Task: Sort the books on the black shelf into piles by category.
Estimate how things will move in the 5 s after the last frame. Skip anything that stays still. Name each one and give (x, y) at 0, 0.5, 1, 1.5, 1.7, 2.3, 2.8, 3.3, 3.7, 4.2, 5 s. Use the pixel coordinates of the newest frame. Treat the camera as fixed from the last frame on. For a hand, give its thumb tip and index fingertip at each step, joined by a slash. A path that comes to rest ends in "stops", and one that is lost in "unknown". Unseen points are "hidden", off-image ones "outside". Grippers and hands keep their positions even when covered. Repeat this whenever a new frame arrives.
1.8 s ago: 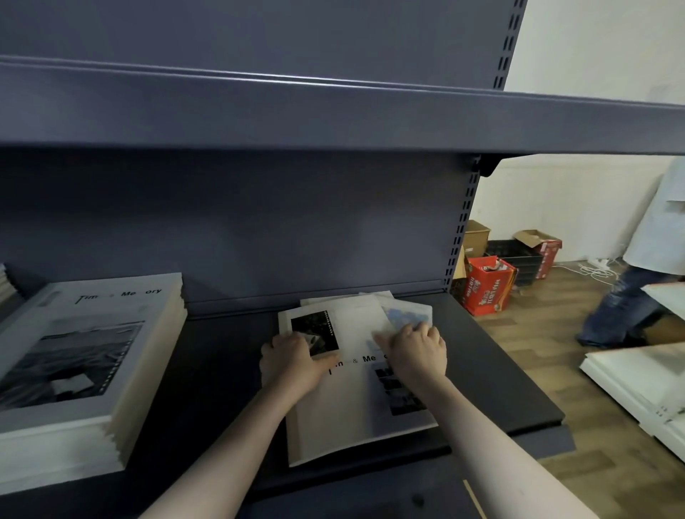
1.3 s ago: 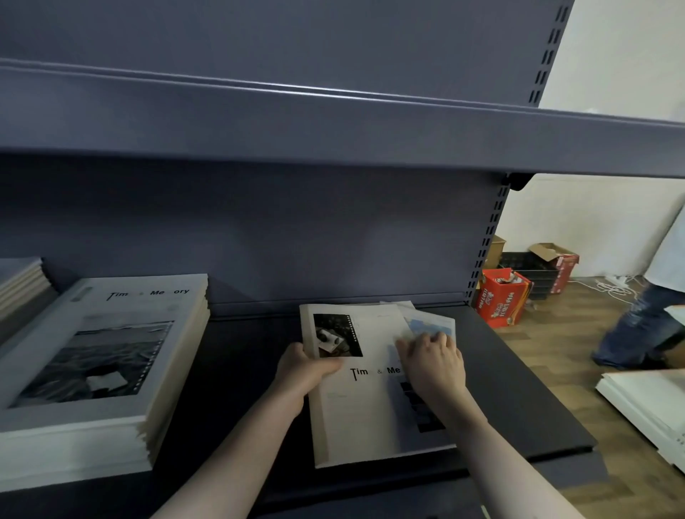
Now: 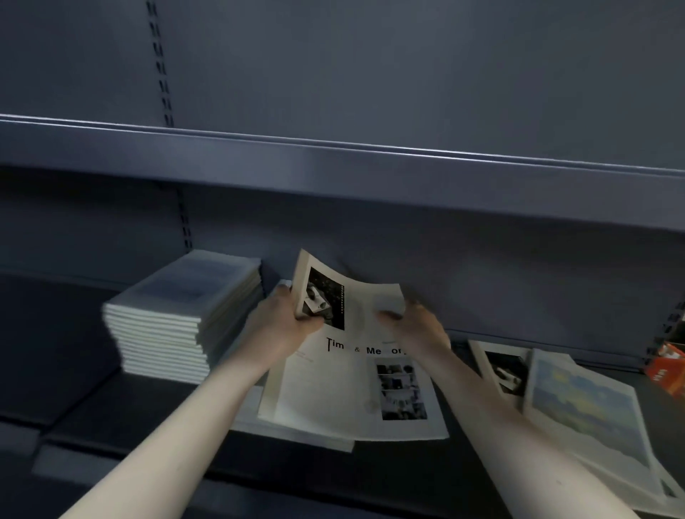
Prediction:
white Time & Memory book: (355, 355) (315, 358) (312, 348) (310, 338) stops
small book with blue and yellow painted cover: (586, 417) (586, 417) (586, 417) (586, 417) (586, 417) (586, 417) (586, 417) (586, 417) (563, 413) (558, 407) (463, 340)
left hand: (323, 312)/(301, 300) (285, 323)/(253, 317) (268, 315)/(266, 305) (262, 304)/(272, 293) (268, 303)/(272, 296) (317, 301)/(291, 285) (418, 317)/(385, 281) (525, 364)/(483, 327) (574, 419)/(511, 380) (570, 413)/(528, 388) (460, 333)/(440, 327)
right hand: (379, 309)/(396, 312) (354, 316)/(374, 325) (354, 306)/(376, 313) (356, 299)/(371, 311) (354, 300)/(372, 311) (371, 305)/(389, 309) (479, 339)/(504, 324) (585, 382)/(621, 379) (597, 397)/(651, 413) (598, 392)/(631, 408) (488, 325)/(505, 336)

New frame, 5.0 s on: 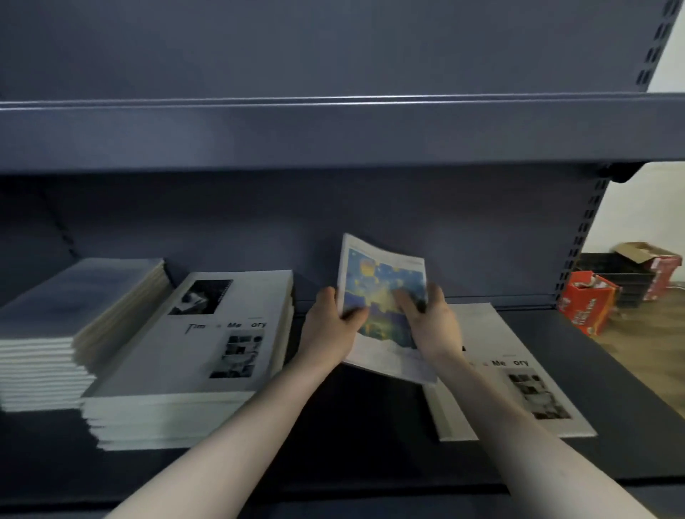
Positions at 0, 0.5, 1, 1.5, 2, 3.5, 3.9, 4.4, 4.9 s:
small book with blue and yellow painted cover: (383, 307) (214, 277) (99, 288) (118, 300) (124, 293) (115, 279) stops
white Time & Memory book: (498, 369) (498, 369) (498, 369) (498, 369) (498, 369) (498, 369) (498, 369) (460, 362) (456, 364)
left hand: (366, 302)/(349, 299) (165, 276)/(161, 272) (19, 292)/(2, 290) (39, 294)/(46, 289) (44, 283)/(56, 271) (258, 258)/(237, 234) (429, 324)/(386, 296) (464, 369)/(422, 361) (441, 368)/(417, 356)
right hand: (398, 289)/(418, 296) (220, 253)/(254, 255) (84, 268)/(142, 267) (90, 278)/(151, 271) (99, 271)/(156, 269) (306, 270)/(336, 255) (466, 321)/(494, 305) (497, 364)/(528, 358) (481, 364)/(528, 356)

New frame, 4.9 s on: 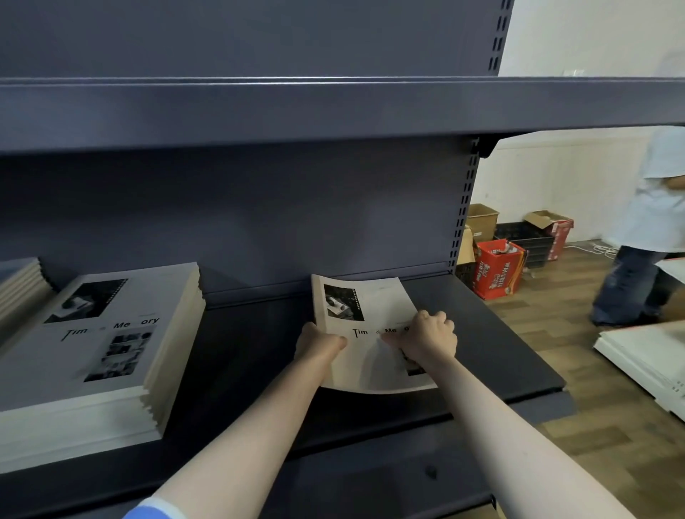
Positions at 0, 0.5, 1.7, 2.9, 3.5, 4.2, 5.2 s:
white Time & Memory book: (374, 335) (369, 327) (66, 335) (104, 328) (103, 329) (112, 326) (75, 330)
left hand: (344, 339)/(326, 331) (324, 326)/(329, 313) (3, 346)/(22, 325) (49, 328)/(40, 302) (44, 326)/(43, 302) (49, 324)/(49, 302) outside/(18, 379)
right hand: (381, 330)/(423, 318) (384, 304)/(412, 311) (134, 288)/(181, 283) (148, 287)/(197, 275) (149, 292)/(190, 295) (144, 284)/(202, 276) (171, 326)/(159, 321)

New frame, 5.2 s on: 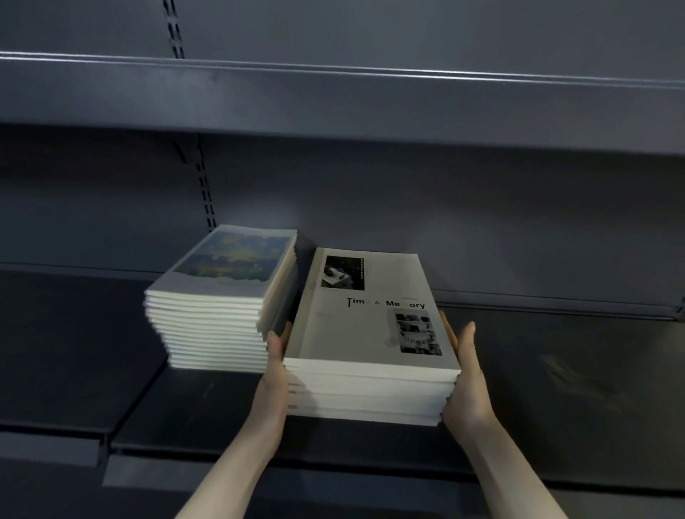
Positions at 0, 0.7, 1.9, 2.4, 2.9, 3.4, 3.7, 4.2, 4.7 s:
left hand: (273, 330)/(298, 335) (302, 346)/(296, 311) (324, 355)/(295, 329) (287, 346)/(295, 335) (262, 323)/(292, 320) (256, 320)/(291, 315) (311, 374)/(312, 357) (311, 371)/(308, 340) (325, 358)/(297, 309)
right hand: (466, 321)/(424, 311) (461, 330)/(436, 310) (452, 342)/(427, 330) (455, 349)/(428, 336) (463, 306)/(419, 303) (467, 306)/(426, 301) (462, 349)/(431, 335) (461, 348)/(429, 339) (460, 347)/(424, 343)

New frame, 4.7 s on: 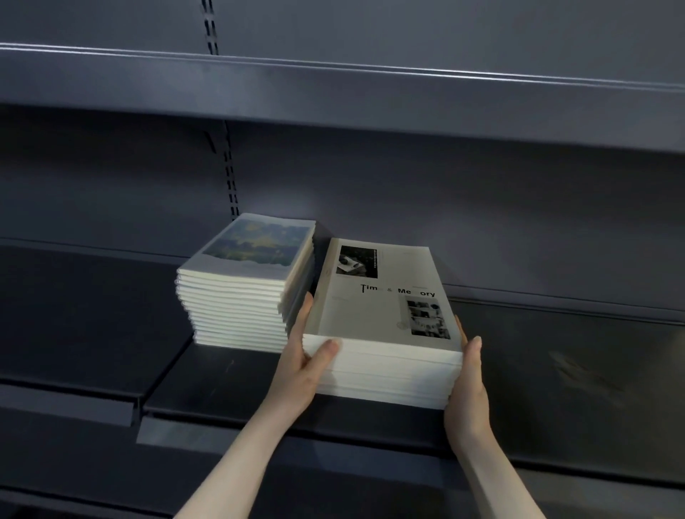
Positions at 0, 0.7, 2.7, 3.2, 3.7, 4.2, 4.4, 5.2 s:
left hand: (341, 339)/(316, 293) (314, 315)/(313, 288) (187, 316)/(205, 302) (103, 290)/(120, 275) (146, 261)/(175, 262) (180, 252)/(221, 269) (185, 252)/(222, 270) (200, 249)/(202, 233)
right hand: (470, 335)/(435, 332) (462, 331)/(444, 310) (449, 285)/(447, 259) (266, 274)/(296, 250) (279, 281)/(305, 278) (302, 266)/(301, 269) (299, 266)/(299, 266) (288, 247)/(300, 246)

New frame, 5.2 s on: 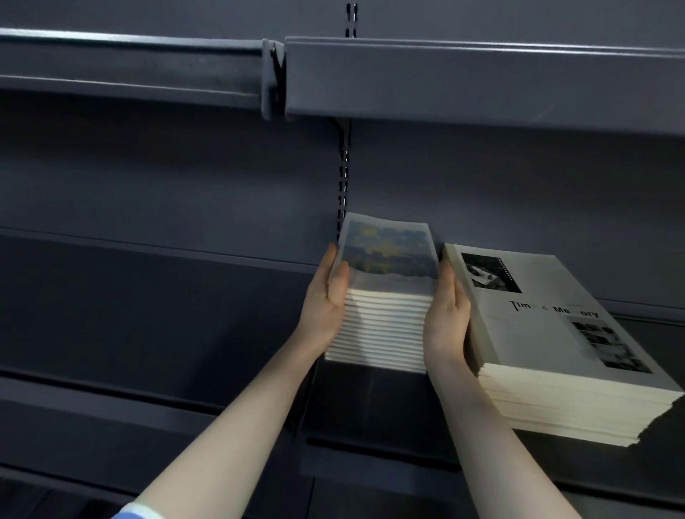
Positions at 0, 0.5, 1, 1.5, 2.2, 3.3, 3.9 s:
left hand: (342, 261)/(331, 241) (305, 283)/(344, 291) (305, 281)/(346, 286) (311, 287)/(347, 295) (307, 313)/(323, 311) (337, 290)/(332, 262) (338, 292)/(332, 269)
right hand: (446, 261)/(439, 257) (464, 301)/(468, 306) (466, 306)/(464, 315) (461, 308)/(453, 308) (461, 314)/(458, 320) (449, 286)/(431, 280) (451, 293)/(430, 281)

